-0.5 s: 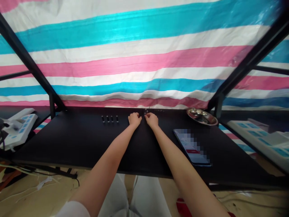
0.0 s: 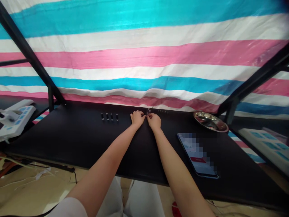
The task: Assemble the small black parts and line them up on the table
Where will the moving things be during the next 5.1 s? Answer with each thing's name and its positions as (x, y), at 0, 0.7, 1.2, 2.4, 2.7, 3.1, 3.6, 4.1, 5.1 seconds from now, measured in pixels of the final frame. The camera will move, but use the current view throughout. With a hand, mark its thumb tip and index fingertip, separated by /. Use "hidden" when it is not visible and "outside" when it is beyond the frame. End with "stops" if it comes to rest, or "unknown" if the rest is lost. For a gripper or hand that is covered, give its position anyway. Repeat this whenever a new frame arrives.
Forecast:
black sleeve with bolt: (117, 118) (117, 118) (117, 118) (118, 121) (118, 123) (123, 126) (126, 130) stops
black sleeve with bolt: (112, 117) (112, 117) (112, 117) hidden hidden (120, 121) (123, 122) stops
silver bolt: hidden hidden hidden (139, 132) (139, 132) (139, 132) (160, 132) (148, 126) (148, 126)
silver bolt: hidden hidden hidden (149, 129) (149, 129) (149, 129) (154, 128) (156, 128) (154, 117)
left hand: (145, 116)/(143, 115) (143, 121)/(140, 118) (136, 130)/(137, 129) (111, 125)/(114, 125) (113, 125)/(114, 126) (122, 123)/(122, 124) (125, 124)/(124, 128) stops
right hand: (147, 116)/(147, 116) (148, 118)/(150, 116) (149, 124)/(149, 124) (116, 122)/(115, 121) (117, 122)/(117, 122) (123, 127)/(123, 127) (166, 127)/(167, 126) (160, 126)/(156, 122) (155, 117)/(155, 118)

